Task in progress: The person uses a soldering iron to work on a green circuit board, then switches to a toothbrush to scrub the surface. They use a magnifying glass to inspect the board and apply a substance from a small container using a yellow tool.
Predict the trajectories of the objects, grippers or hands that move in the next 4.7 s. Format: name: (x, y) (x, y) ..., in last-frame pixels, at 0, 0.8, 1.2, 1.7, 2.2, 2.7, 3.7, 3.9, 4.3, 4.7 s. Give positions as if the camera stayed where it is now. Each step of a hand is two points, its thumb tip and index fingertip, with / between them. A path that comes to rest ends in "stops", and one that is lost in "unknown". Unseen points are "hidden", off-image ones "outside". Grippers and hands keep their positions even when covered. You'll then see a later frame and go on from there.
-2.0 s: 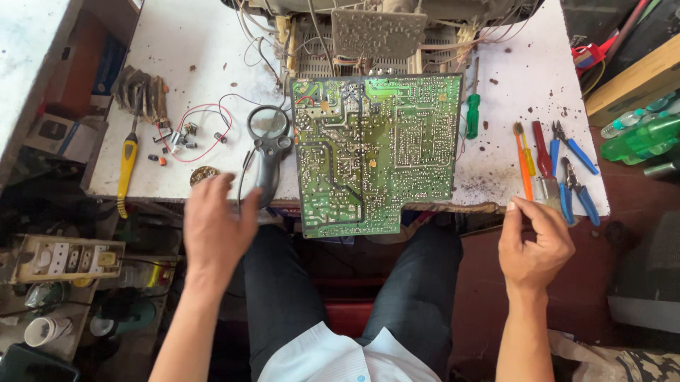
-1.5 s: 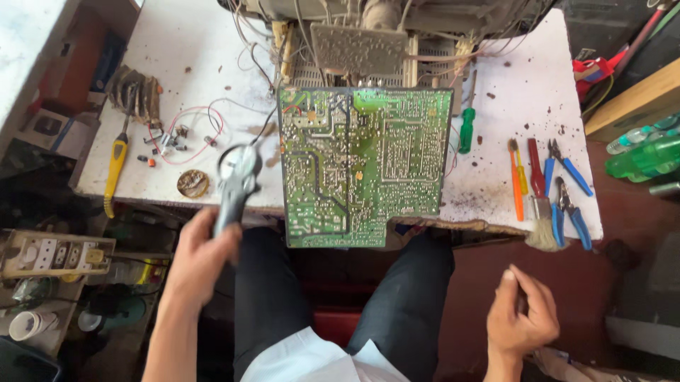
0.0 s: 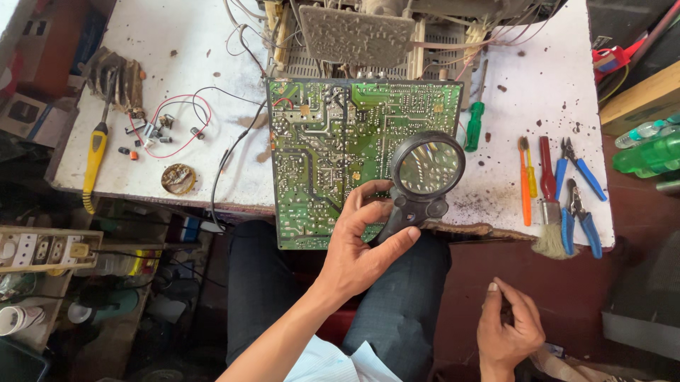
black magnifying glass: (418, 202) (397, 202) (411, 198) (417, 199) (415, 195) (419, 202) (420, 210) stops
orange toothbrush: (525, 181) (525, 181) (518, 160) (464, 179) (459, 148) (465, 180) (472, 196) (470, 209) (417, 204) (463, 162)
left hand: (416, 237)/(409, 216) (394, 237)/(388, 225) (409, 232)/(399, 215) (412, 233)/(402, 215) (410, 232)/(398, 215) (412, 238)/(404, 216) (412, 245)/(402, 222) stops
right hand: (495, 286)/(498, 279) (513, 172)/(520, 177) (520, 176)/(530, 175) (447, 183)/(450, 172) (449, 170)/(453, 163) (462, 182)/(469, 177) (458, 199)/(466, 193) (461, 200)/(469, 194) (438, 210)/(446, 199) (455, 184)/(458, 174)

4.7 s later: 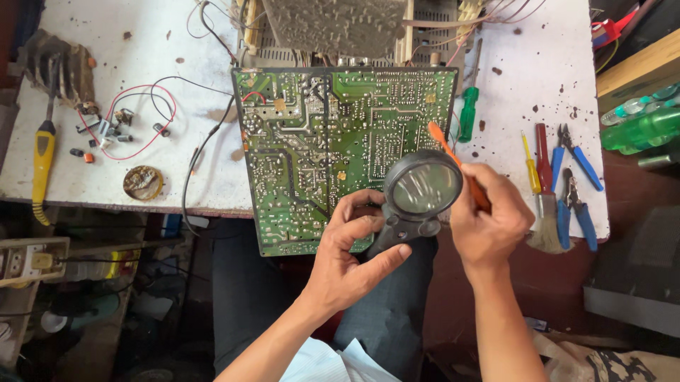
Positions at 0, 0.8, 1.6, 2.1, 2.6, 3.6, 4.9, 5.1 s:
black magnifying glass: (412, 220) (416, 212) (416, 206) (418, 204) (413, 208) (197, 194) (232, 163) (232, 163)
orange toothbrush: (459, 166) (472, 184) (473, 183) (475, 180) (405, 183) (502, 129) stops
thin yellow screwdriver: (530, 164) (530, 164) (530, 164) (530, 164) (530, 164) (530, 164) (222, 286) (156, 312)
small round flux tin: (142, 183) (142, 183) (142, 183) (142, 183) (142, 183) (142, 183) (142, 183) (153, 204)
left hand: (405, 255)/(394, 231) (410, 249)/(394, 229) (411, 246)/(393, 230) (412, 246)/(394, 228) (410, 249)/(397, 226) (212, 224)/(213, 229) (135, 217)/(81, 207) (136, 228)/(88, 214)
right hand: (449, 187)/(453, 177) (463, 178)/(471, 174) (466, 177)/(474, 172) (465, 176)/(474, 168) (430, 194)/(433, 179) (535, 158)/(542, 151) (445, 226)/(444, 220) (265, 261)/(263, 249)

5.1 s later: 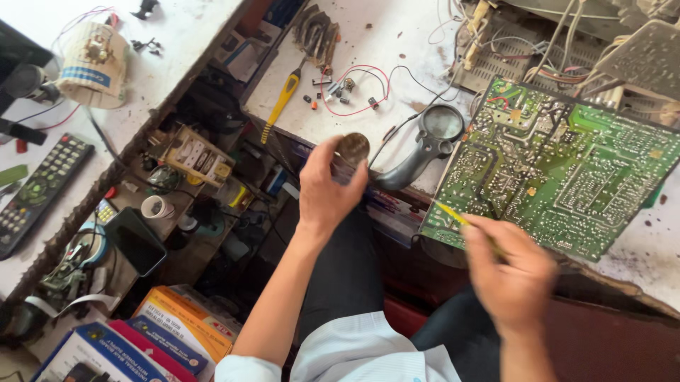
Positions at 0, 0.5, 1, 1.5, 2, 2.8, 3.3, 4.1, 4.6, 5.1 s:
thin yellow screwdriver: (467, 225) (389, 180) (416, 193) (526, 226) (624, 230) (621, 231) (606, 234) (603, 237) (609, 244) (614, 224)
small round flux tin: (352, 150) (371, 177) (372, 178) (347, 158) (363, 147) (390, 157) stops
left hand: (364, 161)/(341, 135) (378, 188)/(358, 162) (381, 190)/(360, 164) (372, 166)/(350, 154) (391, 162)/(364, 147) (421, 175)/(396, 156) stops
right hand: (473, 231)/(475, 221) (394, 188)/(396, 175) (426, 193)/(420, 190) (548, 237)/(525, 228) (622, 242)/(631, 233) (615, 238)/(627, 236) (604, 241)/(608, 242) (588, 242)/(598, 248) (595, 248)/(606, 254) (614, 233)/(609, 232)

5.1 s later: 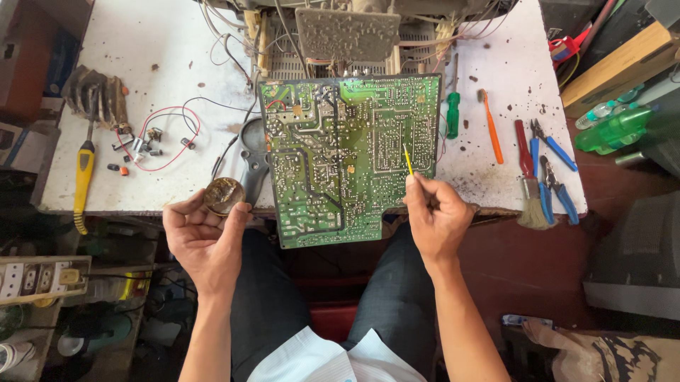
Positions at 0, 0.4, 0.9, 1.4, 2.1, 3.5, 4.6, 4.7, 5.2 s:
thin yellow screwdriver: (411, 171) (401, 156) (406, 156) (409, 174) (380, 204) (408, 161) (406, 162) (406, 163) (418, 162)
small round flux tin: (223, 195) (232, 197) (267, 201) (337, 194) (354, 192) (329, 191) (325, 192) stops
left hand: (239, 206)/(203, 199) (246, 207)/(212, 198) (281, 215)/(251, 199) (350, 211)/(324, 186) (366, 209)/(345, 190) (341, 208)/(318, 191) (338, 209)/(312, 186) (338, 209)/(312, 188) (336, 211)/(311, 194)
right hand: (413, 179)/(412, 179) (401, 163)/(402, 173) (400, 165)/(407, 171) (405, 180)/(411, 187) (381, 209)/(385, 201) (404, 165)/(410, 169) (402, 169)/(407, 172) (401, 170)/(407, 173) (417, 170)/(420, 167)

